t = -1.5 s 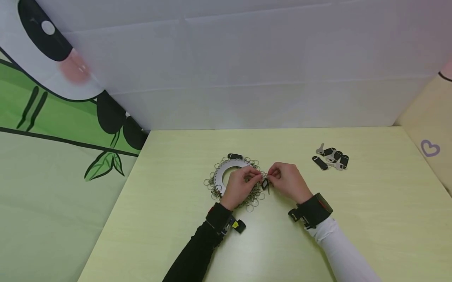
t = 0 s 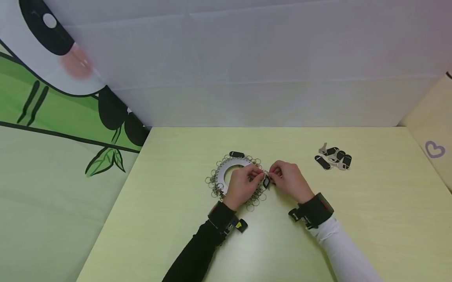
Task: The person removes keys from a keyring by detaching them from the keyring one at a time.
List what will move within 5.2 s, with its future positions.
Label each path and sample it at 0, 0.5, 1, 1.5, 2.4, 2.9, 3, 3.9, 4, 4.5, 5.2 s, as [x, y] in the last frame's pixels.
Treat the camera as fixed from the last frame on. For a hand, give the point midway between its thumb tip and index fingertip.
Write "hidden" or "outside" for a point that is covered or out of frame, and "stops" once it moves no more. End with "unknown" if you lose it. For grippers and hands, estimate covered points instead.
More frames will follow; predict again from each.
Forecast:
silver key with black tag: [266, 181] [270, 175] [270, 175] [271, 172] [270, 177] [272, 176] [272, 176] [276, 175] [276, 174] [273, 174] [276, 169]

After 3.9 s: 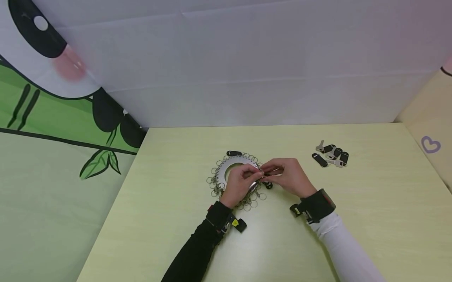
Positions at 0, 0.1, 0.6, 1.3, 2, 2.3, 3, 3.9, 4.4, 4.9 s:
silver key with black tag: [271, 173] [272, 172] [269, 172] [272, 167] [298, 155] [298, 150] stops
silver key with black tag: [268, 185] [268, 185] [268, 185] [268, 185] [268, 185] [268, 185] [268, 185] [272, 170] [274, 175] [270, 182]
right hand: [255, 174] [255, 173] [255, 173] [261, 167] [292, 153] [294, 152] [266, 169] [263, 169] [266, 174] [260, 176]

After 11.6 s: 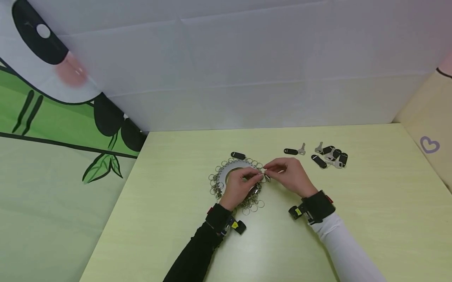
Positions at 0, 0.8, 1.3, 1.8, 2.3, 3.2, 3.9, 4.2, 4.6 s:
silver key with black tag: [267, 177] [264, 178] [265, 180] [265, 181] [266, 181] [264, 181] [270, 187] [273, 201] [274, 203]
right hand: [258, 171] [257, 171] [257, 174] [257, 172] [258, 174] [253, 175] [254, 178] [253, 179] [258, 193]

